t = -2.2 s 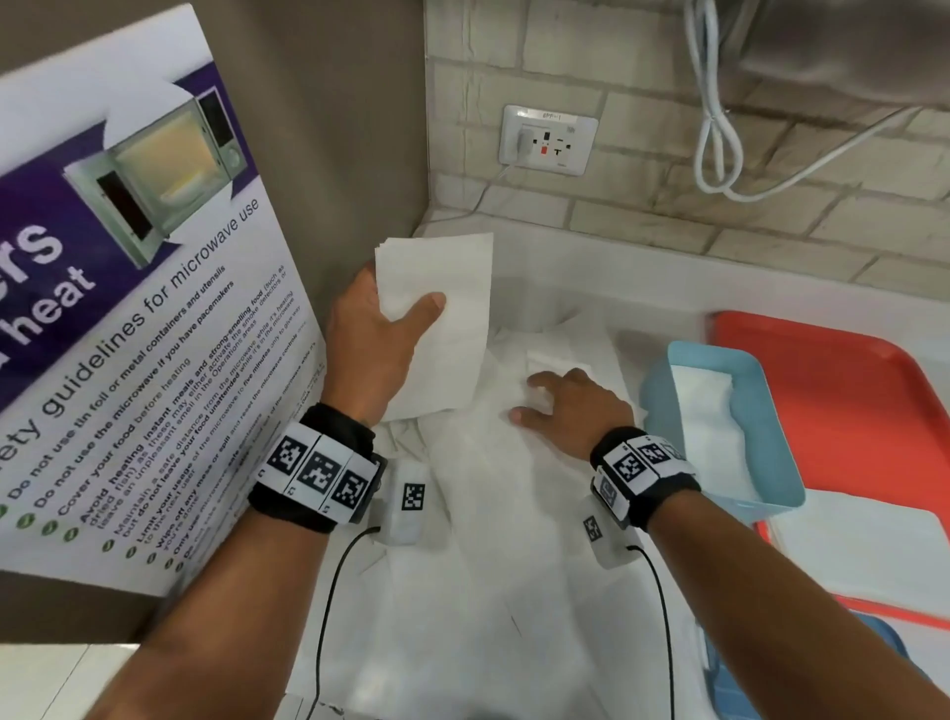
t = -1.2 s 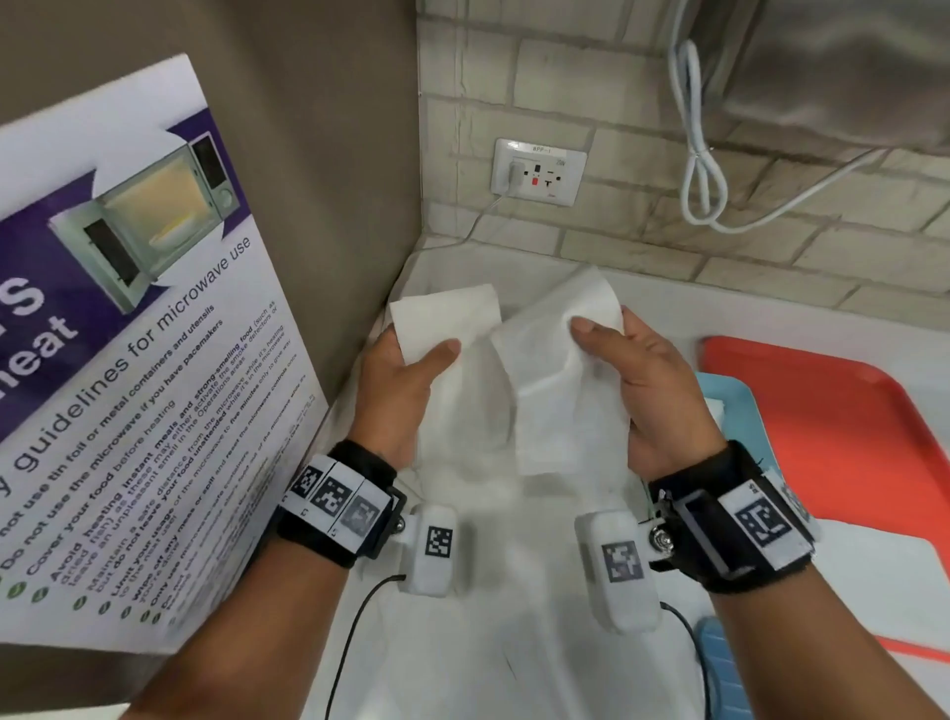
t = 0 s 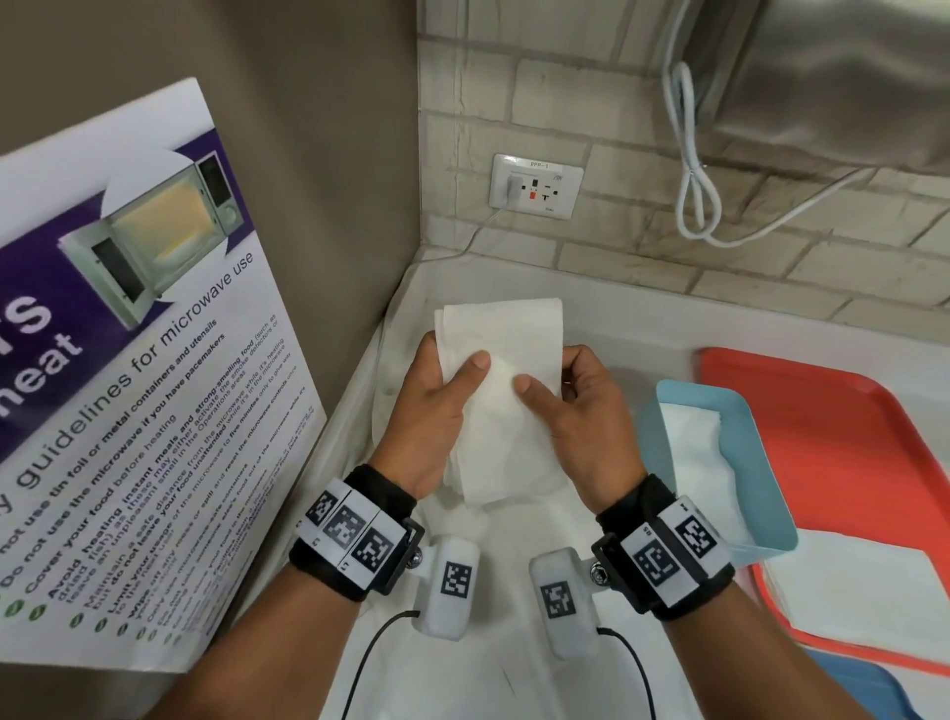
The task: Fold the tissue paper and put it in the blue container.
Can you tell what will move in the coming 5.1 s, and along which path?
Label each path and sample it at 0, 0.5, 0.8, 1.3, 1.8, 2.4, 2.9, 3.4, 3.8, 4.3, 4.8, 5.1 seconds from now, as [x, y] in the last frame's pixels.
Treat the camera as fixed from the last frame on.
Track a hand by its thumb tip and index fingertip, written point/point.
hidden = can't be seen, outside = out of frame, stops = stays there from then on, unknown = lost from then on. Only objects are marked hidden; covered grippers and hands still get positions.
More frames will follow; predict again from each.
stack of folded white tissues: [502, 398] [494, 386] [477, 382] [424, 348] [417, 371] [411, 380] [413, 381] [467, 414] [479, 423] [482, 423] [481, 416] [474, 402]
white tissue sheet: hidden hidden hidden hidden [517, 470] [516, 464] [541, 429] [493, 424] [486, 427] [485, 428] hidden hidden
left hand: [483, 354]/[475, 340] [471, 353]/[465, 329] [446, 338]/[449, 319] [401, 324]/[399, 310] [392, 335]/[386, 323] [386, 340]/[382, 324] [386, 342]/[386, 327] [458, 364]/[467, 346] [447, 357]/[455, 353] [449, 359]/[467, 357] [465, 358]/[468, 341] [453, 341]/[453, 329]
right hand: [514, 374]/[532, 364] [493, 393]/[549, 322] [488, 432]/[494, 391] [522, 455]/[533, 441] [480, 497]/[514, 425] [495, 480]/[530, 452] [543, 409]/[536, 384] [489, 403]/[522, 355] [479, 413]/[525, 334] [472, 408]/[536, 321] [467, 401]/[517, 339] [489, 393]/[495, 399]

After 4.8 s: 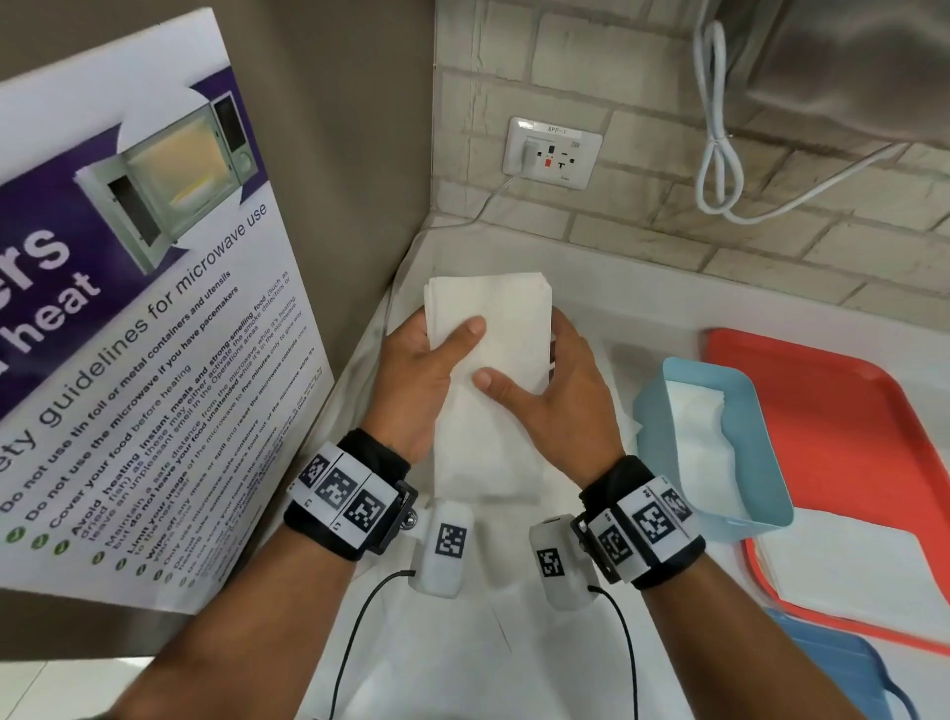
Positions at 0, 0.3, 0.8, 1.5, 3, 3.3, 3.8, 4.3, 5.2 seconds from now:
stack of folded white tissues: [490, 383] [483, 369] [434, 306] [423, 340] [511, 374] [511, 376] [499, 362] [445, 339] [436, 343]
white tissue sheet: hidden hidden [502, 468] [502, 468] [511, 381] [510, 380] hidden hidden hidden
left hand: [475, 324]/[479, 308] [464, 307]/[464, 296] [431, 294]/[411, 273] [417, 297]/[400, 272] [476, 313]/[494, 305] [459, 294]/[508, 310] [490, 317]/[486, 295] [431, 286]/[419, 271] [421, 296]/[416, 283]
right hand: [477, 366]/[528, 308] [499, 361]/[503, 368] [543, 443]/[551, 432] [478, 453]/[502, 432] [530, 336]/[541, 350] [529, 332]/[539, 349] [534, 339]/[555, 328] [525, 409]/[529, 386] [525, 374]/[525, 373]

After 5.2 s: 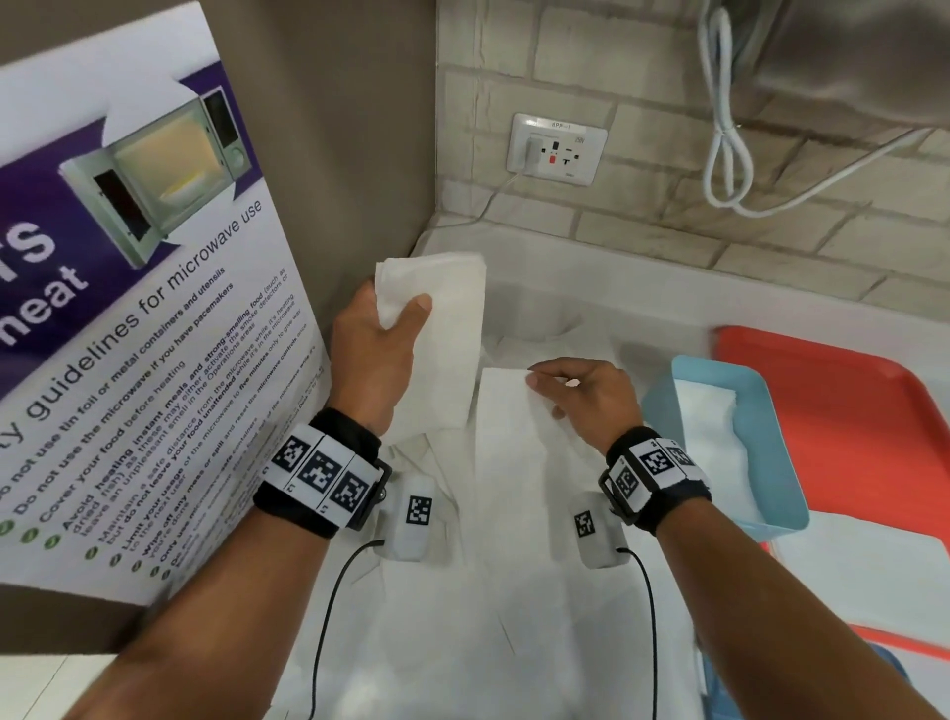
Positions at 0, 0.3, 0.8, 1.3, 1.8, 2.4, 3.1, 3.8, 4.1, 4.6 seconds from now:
stack of folded white tissues: [436, 341] [441, 337] [506, 369] [502, 376] [496, 349] [514, 402] [514, 415] [577, 393] [682, 404] [714, 450]
white tissue sheet: [522, 453] [521, 403] [507, 383] hidden hidden hidden hidden hidden hidden hidden
left hand: [421, 295]/[416, 281] [426, 287]/[425, 281] [484, 305]/[505, 296] [502, 321]/[497, 297] [454, 301]/[455, 274] [458, 406]/[451, 379] [465, 416]/[450, 390] [522, 359]/[525, 328] [656, 344]/[640, 325] [705, 380]/[719, 351]
right hand: [528, 373]/[529, 372] [554, 337]/[556, 344] [540, 295]/[547, 315] [520, 292]/[527, 307] [538, 403]/[547, 379] [568, 421]/[587, 414] [554, 447]/[572, 436] [630, 421]/[663, 390] [737, 461]/[772, 425] [759, 495]/[751, 485]

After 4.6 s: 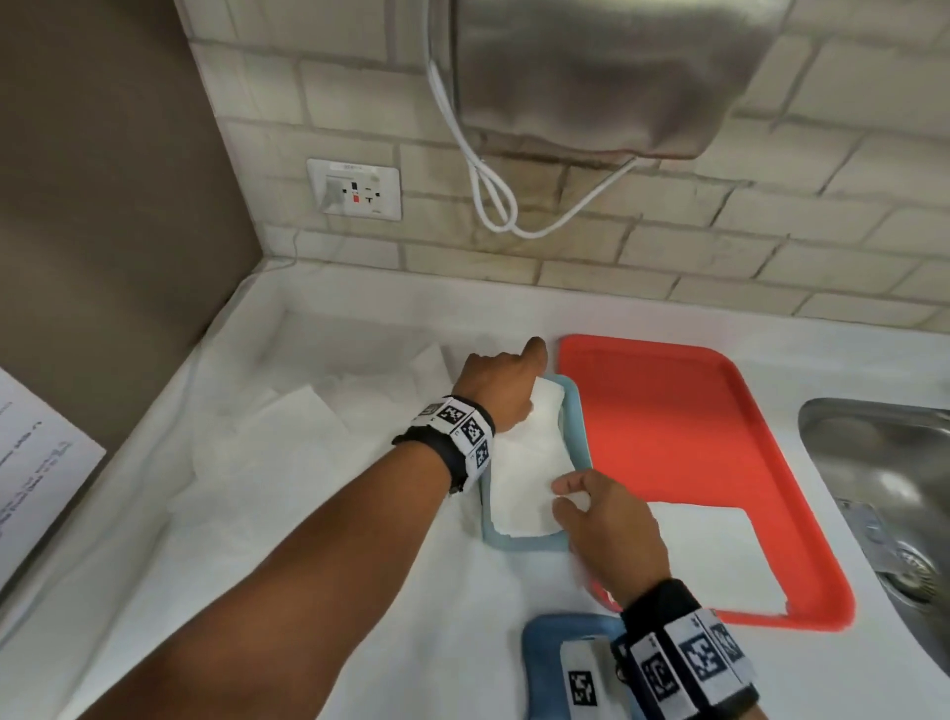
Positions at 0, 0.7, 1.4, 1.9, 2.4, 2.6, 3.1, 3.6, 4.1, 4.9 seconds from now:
white tissue sheet, base of a thin stack: hidden hidden hidden hidden hidden hidden [334, 550] [280, 522] [235, 500] [252, 478]
white tissue sheet: hidden hidden hidden hidden hidden hidden hidden hidden [365, 513] [373, 485]
left hand: [520, 393]/[529, 364] [509, 397]/[522, 383] [535, 472]/[551, 434] [534, 475]/[554, 434] [537, 430]/[523, 424] [396, 432]/[384, 442] [236, 502]/[233, 516] [212, 472]/[249, 518] [198, 471]/[219, 475] [235, 463]/[241, 440]
right hand: [558, 500]/[552, 491] [534, 500]/[558, 502] [483, 542]/[508, 521] [508, 536]/[509, 524] [499, 534]/[501, 514] [487, 489]/[496, 479] [315, 534]/[357, 504] [277, 491]/[290, 467] [342, 492]/[371, 474] [355, 479]/[406, 458]

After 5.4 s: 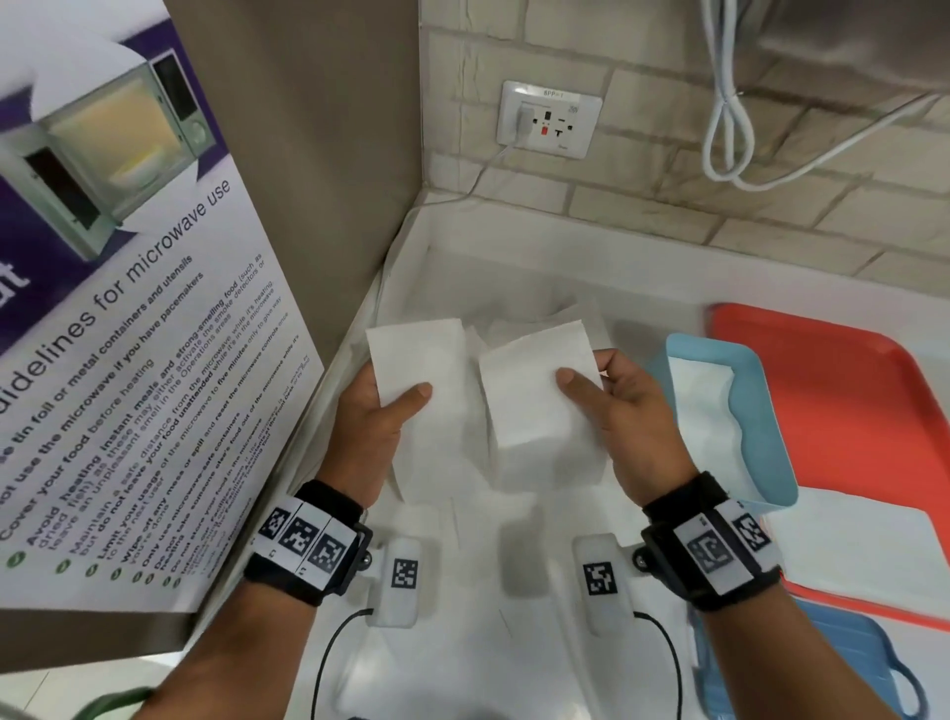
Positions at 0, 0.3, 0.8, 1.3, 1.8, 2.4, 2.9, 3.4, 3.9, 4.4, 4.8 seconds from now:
white tissue sheet, base of a thin stack: [430, 408] [454, 416] [493, 419] [490, 419] [462, 438] [458, 452] [446, 437] [461, 441] [464, 446] [459, 423] [462, 414]
white tissue sheet: [542, 407] [510, 425] [502, 420] hidden hidden hidden hidden hidden hidden hidden hidden
white tissue sheet: hidden hidden hidden hidden hidden hidden [531, 429] [531, 429] [537, 416] [599, 342] [505, 455]
left hand: [425, 389]/[419, 353] [466, 384]/[476, 352] [450, 368]/[490, 370] [469, 386]/[489, 370] [429, 380]/[447, 367] [405, 374]/[425, 370] [391, 360]/[416, 360] [405, 368]/[405, 353] [409, 385]/[436, 387] [446, 379]/[419, 335] [484, 378]/[489, 357]
right hand: [558, 374]/[564, 372] [530, 357]/[537, 376] [525, 375]/[534, 394] [508, 378]/[519, 398] [492, 434]/[497, 431] [488, 457]/[491, 459] [530, 418]/[545, 389] [524, 418]/[517, 369] [545, 359]/[556, 364] [618, 298]/[630, 305] [508, 375]/[523, 374]

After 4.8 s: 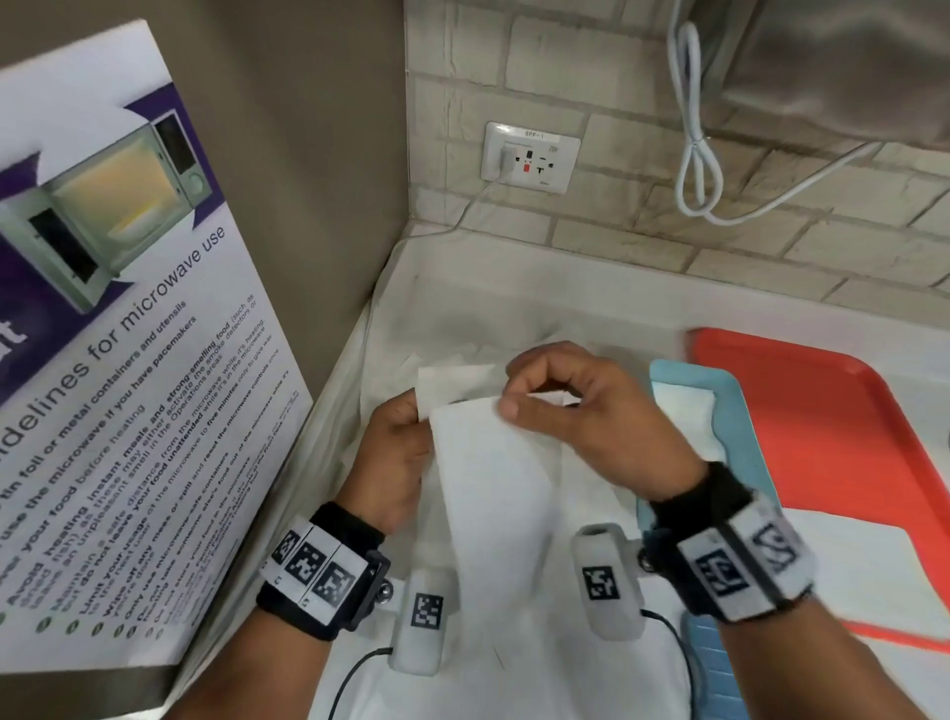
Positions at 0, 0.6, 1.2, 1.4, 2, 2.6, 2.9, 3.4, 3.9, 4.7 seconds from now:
white tissue sheet, base of a thin stack: [453, 445] [487, 464] [486, 442] [476, 451] [414, 414] [399, 398] [424, 392] [451, 437] [485, 449] [447, 427]
white tissue sheet: hidden hidden hidden hidden [523, 457] [516, 445] [543, 398] [499, 458] [502, 458] hidden
left hand: [475, 410]/[478, 388] [459, 379]/[488, 385] [469, 383]/[479, 371] [465, 388]/[467, 380] [387, 356]/[385, 348] [364, 351]/[362, 341] [397, 358]/[400, 343] [450, 370]/[471, 363] [445, 372]/[473, 362] [425, 363]/[419, 352]
right hand: [498, 408]/[513, 407] [505, 376]/[517, 390] [488, 405]/[486, 391] [474, 414]/[473, 400] [531, 417]/[539, 421] [520, 416]/[538, 421] [576, 390]/[554, 358] [517, 395]/[534, 365] [500, 397]/[513, 408] [471, 441]/[496, 454]

